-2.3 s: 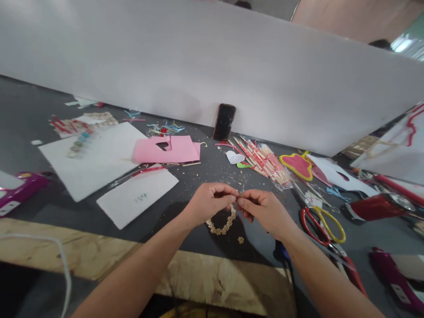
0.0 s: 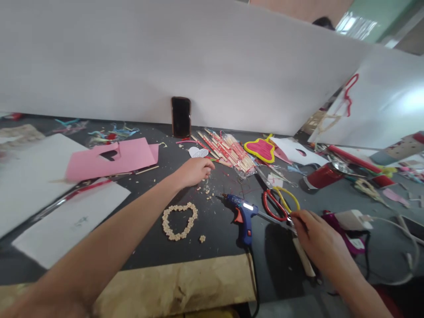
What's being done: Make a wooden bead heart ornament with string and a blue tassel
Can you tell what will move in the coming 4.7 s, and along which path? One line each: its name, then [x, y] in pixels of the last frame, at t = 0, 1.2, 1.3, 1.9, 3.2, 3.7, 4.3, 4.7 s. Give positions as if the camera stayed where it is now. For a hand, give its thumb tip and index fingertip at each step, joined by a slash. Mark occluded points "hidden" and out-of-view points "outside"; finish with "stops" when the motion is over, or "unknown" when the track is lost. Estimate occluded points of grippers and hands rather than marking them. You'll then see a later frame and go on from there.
red and yellow scissors: [274, 196] [258, 223] [255, 227] [253, 200] [275, 189] stops
thin red string: [225, 172] [213, 152] [215, 153] [234, 175] [219, 167] [197, 170] [175, 196] [195, 206]
left hand: [209, 171]/[215, 170] [213, 145]/[211, 152] [216, 144]/[214, 153] [238, 173]/[229, 181] [218, 165]/[217, 170] [197, 153]/[207, 153] [167, 177]/[183, 183] [178, 203]/[183, 184]

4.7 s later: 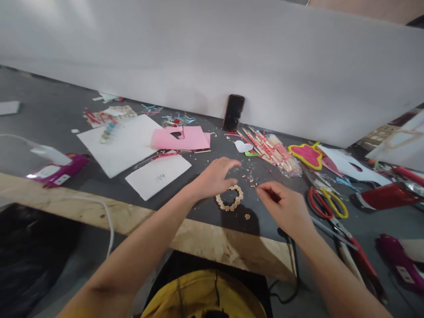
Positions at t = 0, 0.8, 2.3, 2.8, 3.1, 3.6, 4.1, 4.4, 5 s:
thin red string: [254, 186] [246, 201] [262, 183] [255, 187] [244, 210] [237, 197] [235, 188] [243, 176] [237, 178]
left hand: [238, 181]/[242, 168] [230, 188]/[229, 188] [239, 192]/[241, 186] [238, 195]/[242, 185] [238, 190]/[240, 184] [238, 189]/[239, 184] [236, 191]/[241, 184] stops
right hand: [257, 190]/[257, 193] [250, 200]/[250, 204] [267, 185]/[261, 185] [261, 188]/[257, 191] [251, 208]/[252, 217] [242, 198]/[243, 206] [239, 189]/[239, 187] [246, 173]/[245, 181] [237, 175]/[239, 181]

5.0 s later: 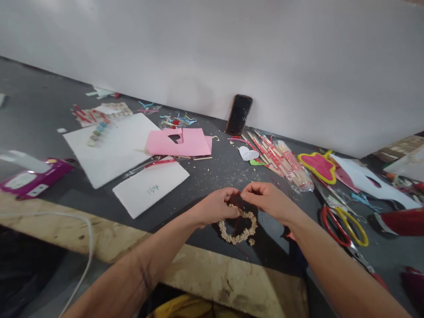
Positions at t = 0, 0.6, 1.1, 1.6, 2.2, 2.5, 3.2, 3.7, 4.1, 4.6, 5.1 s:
wooden bead heart: [238, 225] [237, 226] [234, 225] [234, 225] [232, 226] [228, 222] stops
thin red string: [241, 196] [247, 188] [228, 237] [225, 236] [241, 203] [239, 198] [235, 200] [230, 213] [228, 217] stops
left hand: [240, 215]/[247, 201] [241, 214]/[245, 210] [244, 210]/[242, 211] [245, 209]/[242, 211] [240, 207]/[240, 210] [232, 204]/[236, 206] [226, 195]/[226, 199] [223, 195]/[222, 200] [222, 195]/[224, 199] [218, 196]/[222, 200] [221, 200]/[221, 206]
right hand: [241, 194]/[243, 200] [247, 179]/[249, 185] [238, 250]/[228, 247] [229, 243]/[226, 244] [246, 201]/[245, 205] [243, 193]/[244, 197] [243, 205]/[241, 207] [237, 223]/[233, 226] [236, 227]/[232, 230] [237, 228]/[233, 231] [238, 230]/[233, 232]

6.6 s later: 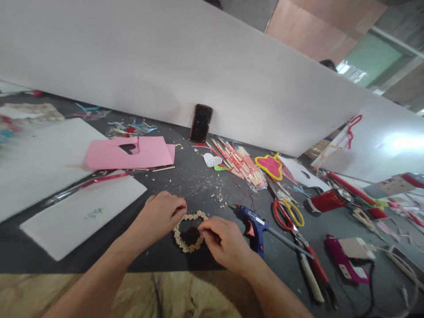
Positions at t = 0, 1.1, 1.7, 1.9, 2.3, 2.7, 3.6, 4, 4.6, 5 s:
thin red string: [195, 224] [201, 219] [199, 225] [200, 224] [197, 229] [196, 230] [195, 213] [195, 206] [191, 198] [194, 198]
left hand: [185, 207]/[183, 215] [184, 203]/[187, 208] [187, 206]/[189, 210] [188, 207]/[190, 210] [189, 209]/[191, 212] [188, 209]/[190, 213] [188, 208]/[190, 212] [187, 211]/[192, 214] [189, 209]/[193, 209] [190, 208]/[194, 208]
right hand: [206, 232]/[197, 233] [207, 220]/[203, 221] [206, 227]/[202, 228] [207, 226]/[203, 227] [206, 232]/[200, 234] [204, 234]/[197, 235] [202, 214]/[198, 216] [201, 206]/[197, 207] [197, 198]/[192, 201] [199, 199]/[195, 199]

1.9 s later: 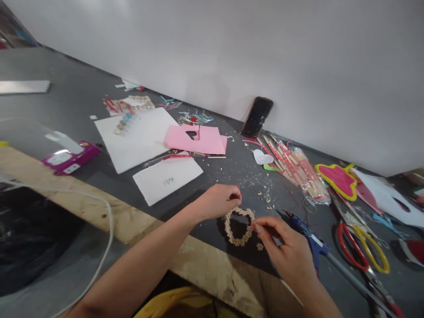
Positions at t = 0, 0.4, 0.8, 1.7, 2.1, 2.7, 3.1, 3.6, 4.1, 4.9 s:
thin red string: [250, 221] [246, 224] [246, 225] [247, 208] [247, 202] [243, 193] [246, 193] [247, 193] [247, 196] [244, 193]
left hand: [239, 200]/[239, 204] [240, 202]/[240, 206] [239, 202]/[240, 206] [239, 201]/[240, 206] [238, 204]/[241, 208] [240, 202]/[242, 204] [241, 202]/[244, 203] [245, 199]/[245, 192] [245, 201]/[248, 196] [241, 201]/[243, 206]
right hand: [258, 226]/[255, 225] [255, 230]/[249, 230] [255, 232]/[249, 231] [256, 212]/[250, 212] [254, 203]/[249, 204] [250, 195]/[244, 196] [251, 196]/[247, 195] [251, 196]/[247, 195] [252, 197]/[249, 199] [250, 195]/[247, 196]

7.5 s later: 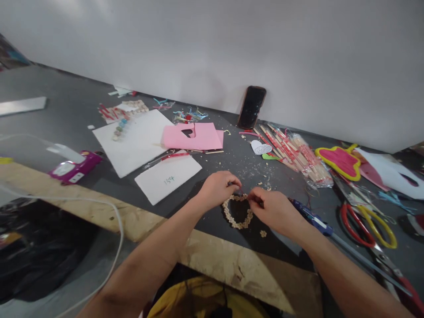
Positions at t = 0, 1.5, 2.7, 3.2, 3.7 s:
wooden bead heart: [238, 211] [238, 211] [248, 198] [260, 198] [261, 215]
thin red string: [244, 193] [245, 182] [258, 180] [267, 185] [268, 198]
left hand: [236, 185]/[240, 188] [237, 187]/[244, 187] [258, 177]/[256, 157] [260, 194]/[257, 163] [264, 208]/[258, 168]
right hand: [254, 200]/[250, 203] [252, 184]/[250, 185] [251, 185]/[250, 188] [270, 184]/[262, 187] [271, 195]/[268, 203]

